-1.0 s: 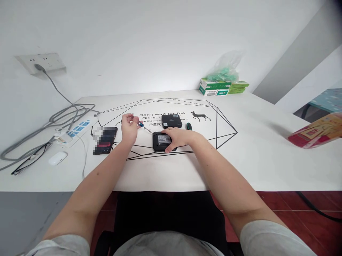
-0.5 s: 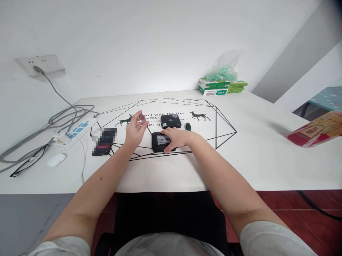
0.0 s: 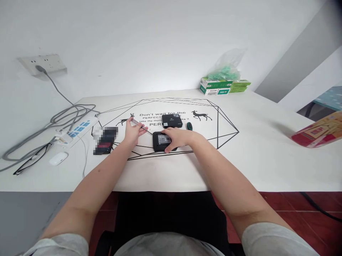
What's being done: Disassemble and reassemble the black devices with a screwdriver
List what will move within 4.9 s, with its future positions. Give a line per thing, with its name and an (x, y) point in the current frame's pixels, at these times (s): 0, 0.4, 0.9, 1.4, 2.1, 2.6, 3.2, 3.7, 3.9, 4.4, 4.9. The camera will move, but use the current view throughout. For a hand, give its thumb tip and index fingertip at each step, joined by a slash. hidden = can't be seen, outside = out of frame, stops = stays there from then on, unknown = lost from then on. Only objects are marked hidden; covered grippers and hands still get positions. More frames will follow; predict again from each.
small pink and blue screwdriver: (141, 127) (144, 128) (145, 130) (144, 132) (134, 132) stops
black device cover with metal plate: (162, 141) (163, 141) (162, 142) (162, 142) (162, 140) (162, 137) (172, 151) (167, 159) stops
black device case shell: (161, 149) (162, 150) (161, 152) (162, 151) (162, 148) (164, 147) (161, 141) (163, 138) (163, 138) (164, 143) (165, 143)
left hand: (143, 122)/(133, 118) (147, 124)/(139, 118) (149, 126)/(143, 120) (146, 127)/(140, 120) (156, 152)/(159, 133) (157, 150)/(157, 129) (158, 149)/(159, 133) (158, 147)/(157, 131) (158, 146)/(156, 131) (157, 145)/(158, 131) (156, 139)/(157, 132)
right hand: (166, 153)/(160, 136) (166, 153)/(160, 135) (167, 154)/(159, 136) (167, 154)/(160, 136) (157, 151)/(153, 136) (159, 146)/(153, 132) (176, 159)/(174, 141) (178, 173)/(175, 158) (176, 172)/(172, 155) (159, 139)/(156, 140) (158, 137)/(156, 137)

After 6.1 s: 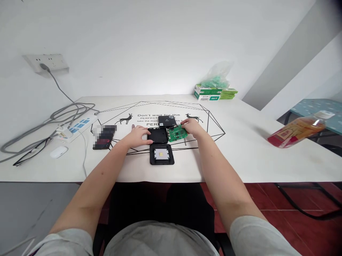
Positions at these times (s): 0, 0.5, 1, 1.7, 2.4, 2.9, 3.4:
black device case shell: (158, 136) (157, 135) (151, 131) stops
green and black screwdriver: hidden hidden (186, 125) (155, 126) stops
left hand: (153, 142)/(151, 136) (152, 143)/(150, 134) (155, 162)/(154, 149) (156, 164)/(154, 152) (156, 164)/(161, 138) (156, 163)/(159, 139) (157, 160)/(159, 139)
right hand: (182, 128)/(180, 125) (181, 130)/(181, 130) (184, 130)/(186, 126) (155, 132)/(153, 120) stops

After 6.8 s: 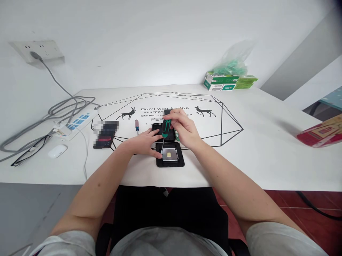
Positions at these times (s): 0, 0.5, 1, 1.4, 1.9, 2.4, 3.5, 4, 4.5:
green and black screwdriver: (166, 128) (170, 126) (167, 126) (171, 121) (173, 121) (175, 119) (166, 131) (165, 132) (165, 137)
tiny black screw: hidden hidden hidden hidden (163, 146) hidden (142, 124) stops
left hand: (163, 158)/(163, 136) (161, 152)/(165, 137) (158, 144)/(164, 138) (157, 145)/(163, 143) (163, 149)/(160, 153) (148, 124)/(149, 127) (161, 162)/(167, 146) (162, 161)/(169, 143) (162, 161)/(168, 146)
right hand: (173, 120)/(163, 121) (167, 124)/(172, 117) (169, 122)/(167, 117) (167, 123)/(174, 110) (168, 121)/(175, 109) (168, 120)/(176, 109) (159, 135)/(161, 120) (157, 138)/(158, 123) (160, 144)/(161, 131)

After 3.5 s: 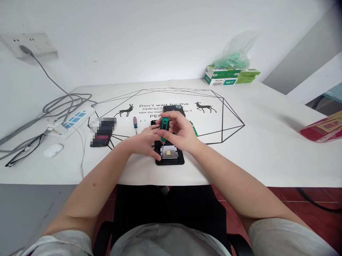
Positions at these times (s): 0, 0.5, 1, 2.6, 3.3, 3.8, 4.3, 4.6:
left hand: (160, 160)/(167, 144) (161, 159)/(168, 140) (161, 159)/(167, 143) (161, 159)/(165, 143) (161, 159)/(170, 135) stops
right hand: (158, 133)/(159, 117) (156, 136)/(156, 120) (159, 142)/(160, 129) (169, 125)/(160, 128) (167, 127)/(159, 125) (164, 138)/(169, 125) (167, 125)/(157, 124) (167, 126)/(160, 125)

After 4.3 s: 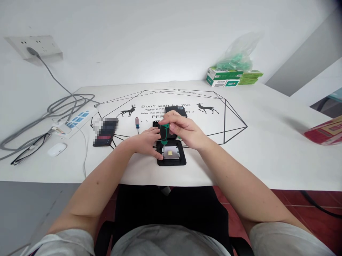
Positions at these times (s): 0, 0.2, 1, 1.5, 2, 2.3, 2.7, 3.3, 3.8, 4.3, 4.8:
green and black screwdriver: (165, 132) (164, 133) (165, 132) (168, 127) (178, 113) (184, 109) (181, 111) (179, 117) (177, 121) (175, 123) (174, 124)
tiny black screw: hidden hidden hidden hidden (163, 137) (150, 123) (145, 122) stops
right hand: (170, 125)/(160, 124) (170, 127)/(163, 125) (170, 124)/(159, 123) (166, 129)/(166, 114) (174, 114)/(181, 101) (179, 108)/(188, 99) (176, 109)/(184, 101) (172, 116)/(176, 107) (170, 120)/(173, 112) (169, 123)/(171, 115) (166, 126)/(170, 117)

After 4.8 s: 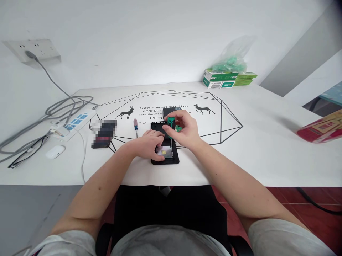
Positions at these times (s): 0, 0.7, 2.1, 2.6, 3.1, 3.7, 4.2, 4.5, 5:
green and black screwdriver: (171, 125) (174, 125) (177, 128) (173, 129) (175, 127) (173, 126) (172, 127) (174, 128) (177, 126)
left hand: (163, 159)/(157, 150) (163, 159)/(158, 150) (156, 157)/(159, 134) stops
right hand: (163, 127)/(167, 118) (161, 129)/(172, 118) (180, 128)/(181, 122) (177, 119)/(174, 122) (177, 123)/(173, 119) (175, 117)/(172, 116) (175, 120)/(170, 119) (177, 118)/(177, 120) (174, 125)/(175, 117)

